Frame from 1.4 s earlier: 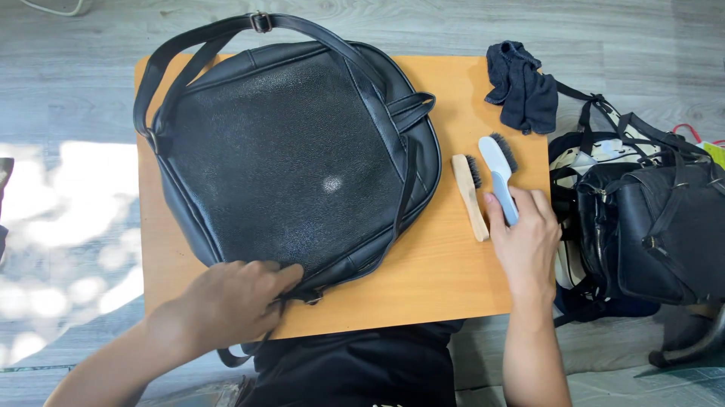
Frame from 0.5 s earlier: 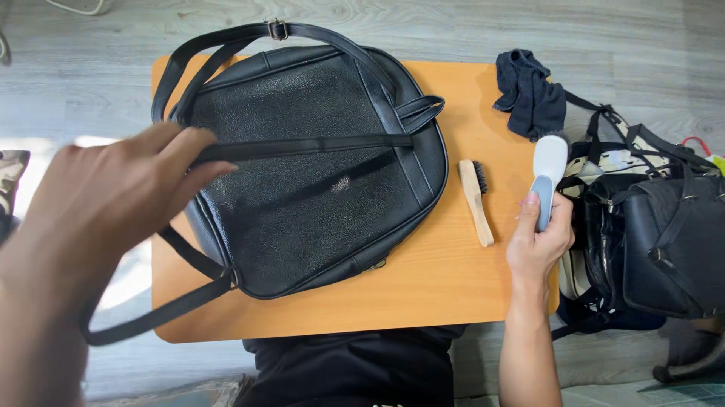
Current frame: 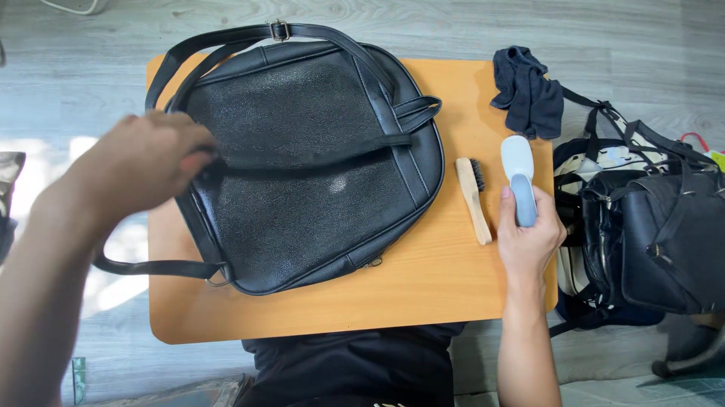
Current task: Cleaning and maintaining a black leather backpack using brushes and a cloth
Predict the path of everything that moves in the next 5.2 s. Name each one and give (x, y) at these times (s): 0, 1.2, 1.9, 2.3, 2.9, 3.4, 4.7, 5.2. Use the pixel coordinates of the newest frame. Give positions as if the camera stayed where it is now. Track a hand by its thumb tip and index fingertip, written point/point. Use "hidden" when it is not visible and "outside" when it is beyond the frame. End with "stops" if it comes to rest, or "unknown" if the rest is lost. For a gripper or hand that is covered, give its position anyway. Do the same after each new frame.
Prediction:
wooden brush: (473, 200) (425, 214) (441, 186) (409, 192) (444, 183) (433, 191) (417, 205) (449, 175)
left hand: (206, 156)/(210, 152) (321, 192)/(331, 162) (323, 191)/(340, 155) stops
right hand: (507, 190)/(518, 193) (427, 222)/(423, 192) (442, 199)/(442, 164) (407, 200)/(405, 168) (443, 195)/(446, 167) (448, 205)/(434, 185) (421, 218)/(417, 185) (452, 184)/(449, 157)

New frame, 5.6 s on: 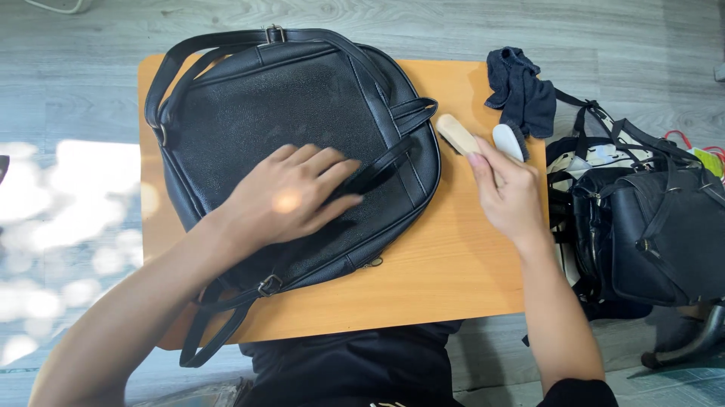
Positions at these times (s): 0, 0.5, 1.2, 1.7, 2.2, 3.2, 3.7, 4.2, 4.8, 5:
black leather backpack: (297, 170) (296, 170) (296, 171) (285, 183) stops
wooden brush: (470, 149) (484, 141) (455, 156) (441, 222) (434, 219) (432, 163) (434, 188) (431, 145) (432, 152) (425, 124)
left hand: (355, 203)/(354, 171) (403, 152)/(423, 116) (365, 149)/(388, 139) (363, 189)/(378, 183) (361, 190)/(373, 185) (357, 190)/(371, 184) (372, 194)/(372, 184) (375, 186)/(369, 178) (374, 181)/(389, 152) (373, 181)/(388, 153)
right hand: (475, 158)/(469, 139) (488, 153)/(490, 134) (461, 164)/(461, 144) (453, 225)/(429, 215) (441, 222)/(419, 212) (445, 167)/(428, 155) (444, 193)/(425, 179) (440, 154)/(429, 137) (445, 159)/(426, 141) (431, 135)/(422, 102)

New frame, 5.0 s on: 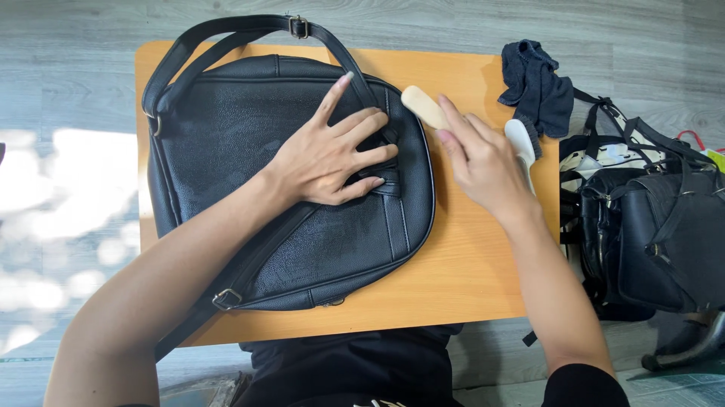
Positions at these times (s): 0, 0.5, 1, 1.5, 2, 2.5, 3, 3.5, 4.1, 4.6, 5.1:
wooden brush: (437, 121) (411, 115) (411, 110) (419, 123) (432, 146) (444, 195) (440, 222) (418, 218) (419, 241) (485, 204) (480, 207)
left hand: (381, 180)/(397, 151) (380, 177)/(377, 144) (377, 174)/(374, 165) (371, 170)/(367, 168) (370, 171)/(365, 168) (371, 169)/(366, 166) (372, 168)/(367, 165) (372, 169)/(369, 166) (372, 169)/(367, 164) (382, 194)/(370, 166) (378, 192)/(377, 166)
right hand: (443, 133)/(435, 97) (418, 126)/(407, 88) (424, 118)/(402, 83) (431, 130)/(406, 94) (445, 157)/(426, 126) (459, 198)/(441, 182) (457, 230)/(442, 222) (429, 231)/(417, 219) (431, 257)/(416, 244) (479, 210)/(487, 186) (514, 89)/(577, 40)

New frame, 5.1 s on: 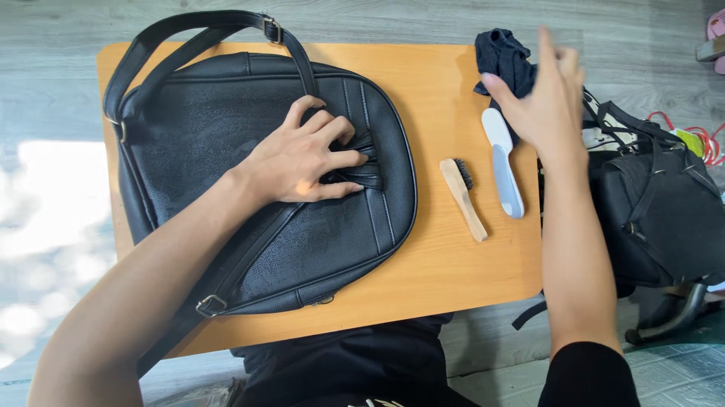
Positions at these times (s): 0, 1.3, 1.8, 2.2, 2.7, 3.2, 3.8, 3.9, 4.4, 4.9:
dark navy cloth: (505, 68) (396, 184) (405, 211) (368, 206) (384, 221) (407, 254) (505, 85) (502, 86) (509, 100) (509, 100)
left hand: (359, 188)/(356, 162) (359, 185)/(349, 164) (358, 187)/(351, 161) (353, 185)/(354, 160) (359, 187)/(354, 161) (362, 183)/(347, 162) (347, 191)/(339, 179) (357, 206)/(350, 183) (356, 176)/(355, 170) (405, 210)/(404, 134)
right hand: (487, 78)/(545, 28) (382, 174)/(390, 150) (390, 203)/(401, 183) (366, 205)/(364, 181) (379, 232)/(380, 207) (392, 258)/(392, 229) (490, 88)/(513, 62) (481, 99)/(511, 57) (464, 203)/(476, 200) (459, 206)/(472, 193)

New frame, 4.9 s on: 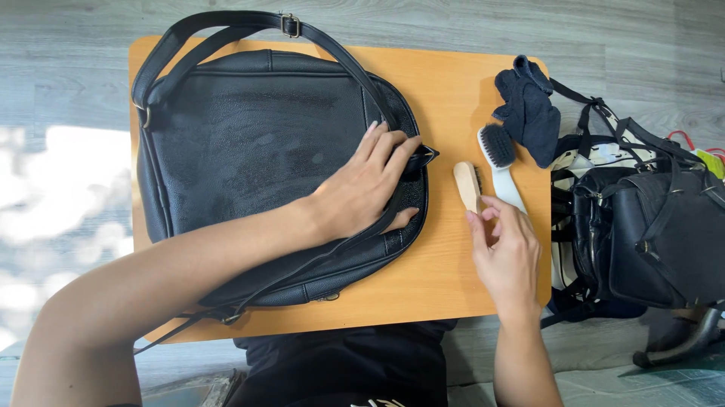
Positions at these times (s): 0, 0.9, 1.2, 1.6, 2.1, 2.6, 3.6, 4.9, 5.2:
wooden brush: (473, 201) (498, 201) (476, 192) (433, 186) (450, 201) (391, 163) (383, 188) (371, 143) (388, 217)
left hand: (415, 212)/(419, 138) (391, 235)/(373, 233) (420, 265)/(425, 226) (416, 284)/(433, 254) (369, 270)/(411, 259) (398, 283)/(426, 264) (397, 288)/(403, 281) (396, 286)/(413, 272) (385, 296)/(395, 287)
right hand: (470, 213)/(484, 201) (500, 221)/(511, 195) (489, 214)/(484, 185) (406, 221)/(441, 219) (433, 216)/(460, 230) (392, 173)/(383, 134) (379, 204)/(392, 162) (368, 160)/(381, 119) (387, 234)/(398, 194)

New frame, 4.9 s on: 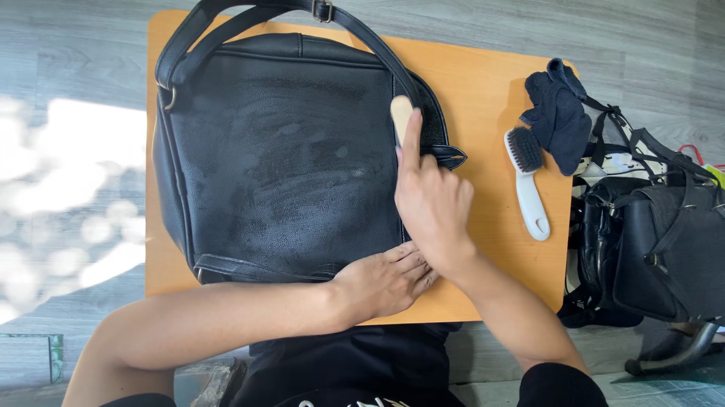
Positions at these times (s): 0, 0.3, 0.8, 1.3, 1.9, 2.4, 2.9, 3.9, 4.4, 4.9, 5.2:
wooden brush: (406, 139) (416, 217) (418, 228) (412, 200) (424, 228) (488, 189) stops
dark navy cloth: (557, 115) (557, 115) (557, 115) (557, 115) (557, 115) (557, 115) (555, 98) (392, 150) (394, 140) (533, 187) (573, 111)
left hand: (414, 286)/(432, 272) (399, 294)/(409, 286) (404, 289)/(405, 283) (406, 290)/(407, 288) (412, 288)/(423, 274) (415, 282)/(442, 262) (416, 284)/(449, 264) (413, 285)/(439, 266) (415, 285)/(441, 265) (415, 302)/(430, 272) (374, 109)/(353, 107)
right hand: (400, 156)/(418, 114) (412, 233)/(427, 193) (418, 251)/(427, 206) (405, 224)/(421, 181) (414, 248)/(420, 196) (475, 198)/(498, 175) (534, 110)/(589, 71) (392, 160)/(398, 130) (400, 137)/(410, 113) (538, 186)/(557, 160) (564, 120)/(591, 91)

